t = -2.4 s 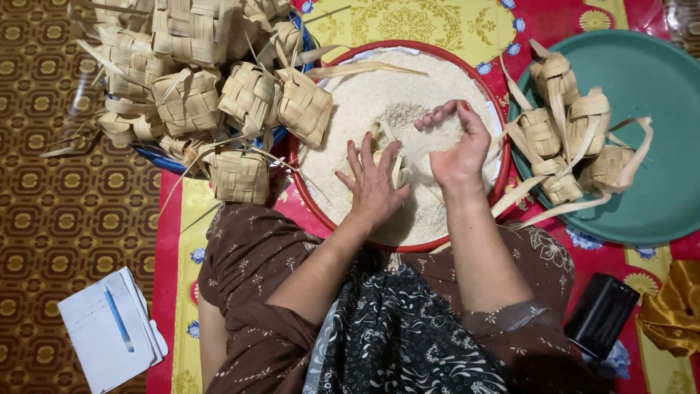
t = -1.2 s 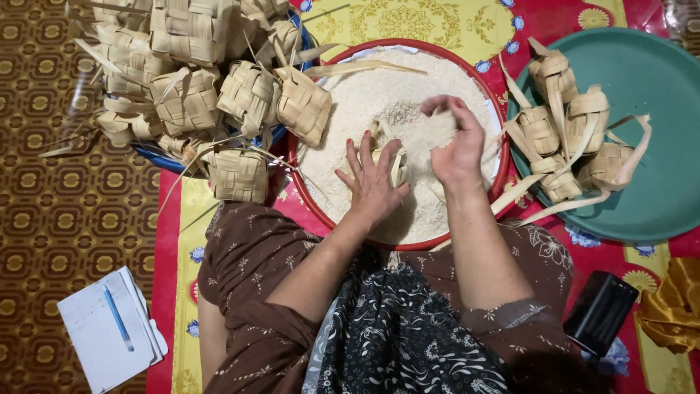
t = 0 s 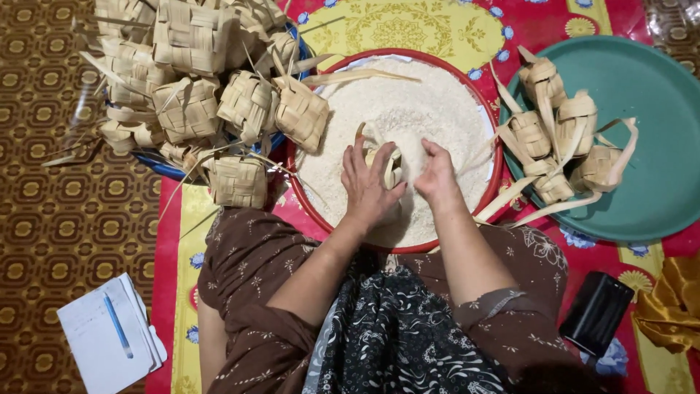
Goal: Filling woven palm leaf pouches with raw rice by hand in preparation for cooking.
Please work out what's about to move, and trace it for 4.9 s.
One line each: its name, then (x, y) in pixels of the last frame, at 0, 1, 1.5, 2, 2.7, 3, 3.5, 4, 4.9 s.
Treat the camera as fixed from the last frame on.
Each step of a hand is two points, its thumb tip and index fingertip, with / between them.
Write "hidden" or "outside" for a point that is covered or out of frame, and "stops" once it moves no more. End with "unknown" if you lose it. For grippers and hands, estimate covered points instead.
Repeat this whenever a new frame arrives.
right hand: (426, 140)/(417, 139) (424, 119)/(423, 113) (438, 130)/(427, 128) (459, 102)/(445, 105) (424, 139)/(420, 140) (442, 125)/(429, 125) (460, 100)/(441, 104) (429, 122)/(430, 125) (457, 101)/(441, 104)

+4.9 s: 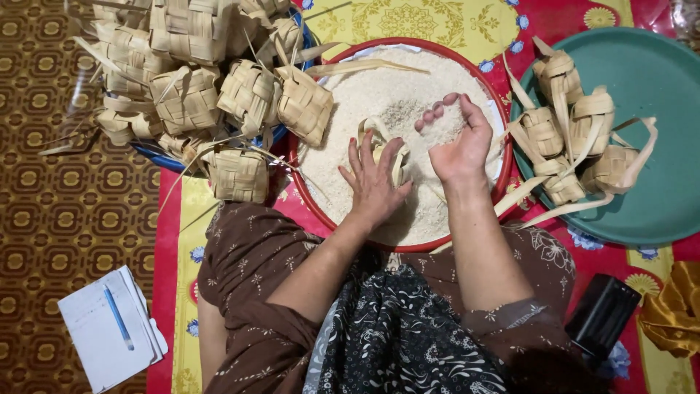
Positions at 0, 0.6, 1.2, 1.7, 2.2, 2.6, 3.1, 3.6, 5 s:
right hand: (468, 97)/(451, 99) (404, 133)/(397, 136) (419, 137)/(431, 132) (457, 105)/(442, 105) (468, 92)/(453, 103) (429, 123)/(426, 122) (448, 118)/(435, 117) (470, 95)/(456, 102) (463, 104)/(450, 113)

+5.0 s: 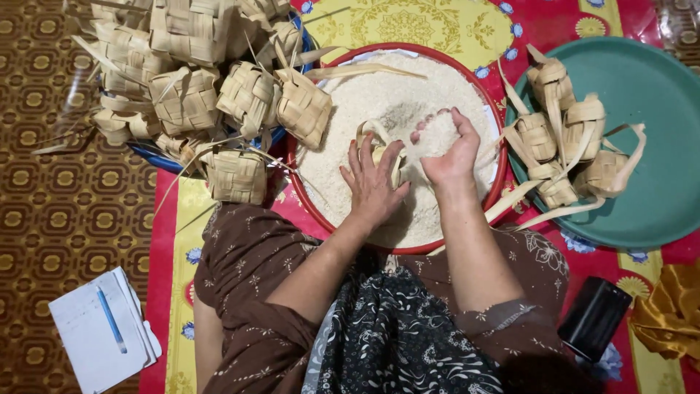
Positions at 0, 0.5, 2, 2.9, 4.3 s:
woven palm leaf pouch: (383, 160) (386, 161) (382, 153) (409, 148) (401, 165)
left hand: (407, 186)/(399, 144) (407, 186)/(399, 144) (393, 175)/(374, 136) (405, 171)/(372, 108) (414, 209)/(418, 132)
right hand: (459, 109)/(447, 117) (461, 104)/(447, 113) (370, 173)/(392, 136) (430, 128)/(441, 105) (414, 140)/(411, 120)

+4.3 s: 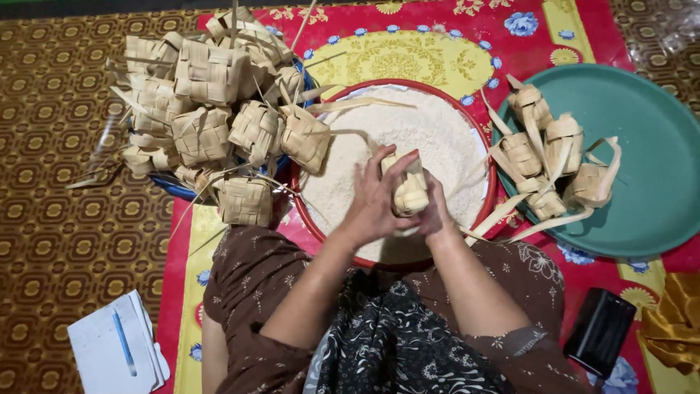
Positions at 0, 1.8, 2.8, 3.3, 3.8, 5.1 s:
woven palm leaf pouch: (406, 186) (400, 169) (426, 163) (517, 128) (685, 27) (550, 97)
right hand: (418, 163)/(416, 145) (409, 190)/(425, 134) (417, 166)/(411, 155) (478, 148)/(479, 138) (433, 174)/(434, 179) (433, 185)/(429, 169)

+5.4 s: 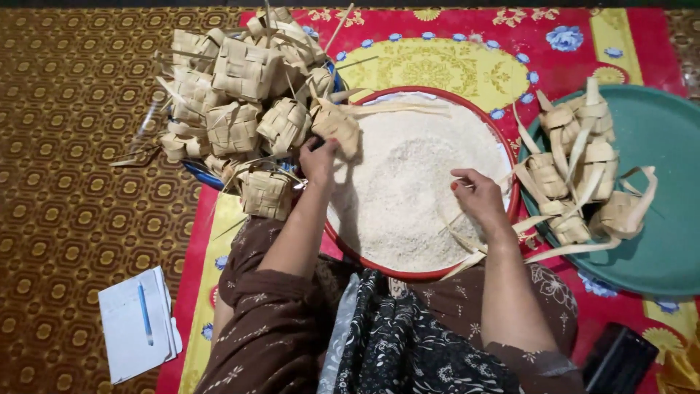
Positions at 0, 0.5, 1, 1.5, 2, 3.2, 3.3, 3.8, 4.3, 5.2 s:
woven palm leaf pouch: (336, 129) (330, 122) (378, 128) (406, 152) (388, 166) (369, 170) (369, 171) (370, 173) (366, 172) (374, 187)
left hand: (337, 140)/(315, 141) (352, 129)/(317, 136) (388, 141)/(366, 132) (421, 199)/(392, 172) (374, 168)/(367, 155) (374, 168)/(360, 139) (370, 161)/(357, 137) (365, 164)/(361, 146) (378, 174)/(358, 142) (396, 202)/(373, 160)
right hand: (452, 189)/(449, 175) (441, 193)/(436, 178) (438, 178)/(442, 160) (408, 184)/(422, 138) (406, 189)/(426, 142) (370, 204)/(388, 177) (367, 205)/(386, 178) (372, 202)/(383, 178) (376, 202)/(391, 169) (459, 168)/(468, 155)

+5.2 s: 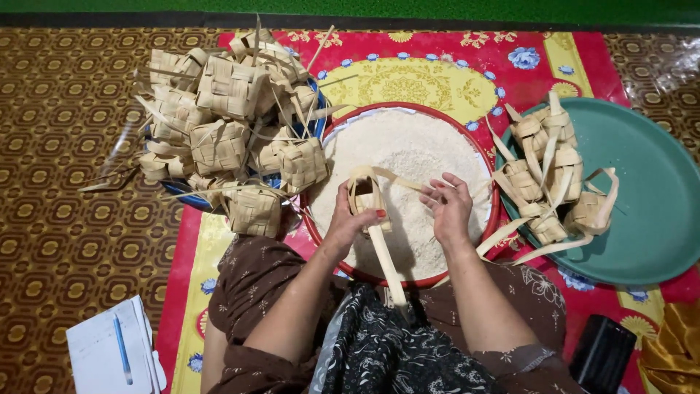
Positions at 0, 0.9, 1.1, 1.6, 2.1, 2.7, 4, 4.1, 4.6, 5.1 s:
woven palm leaf pouch: (369, 201) (368, 202) (370, 203) (371, 203) (372, 206) (385, 203) (391, 209) stops
left hand: (389, 216)/(363, 180) (390, 217)/(365, 182) (392, 218)/(367, 183) (395, 220)/(368, 184) (395, 222)/(368, 186) (406, 227)/(367, 178) (407, 229)/(398, 187) stops
right hand: (441, 185)/(447, 173) (438, 188)/(443, 179) (437, 188)/(441, 179) (435, 188)/(439, 179) (439, 189)/(443, 178) (391, 203)/(391, 181) (436, 190)/(429, 188) (444, 178)/(433, 177) (449, 155)/(438, 164) (415, 188)/(417, 189)

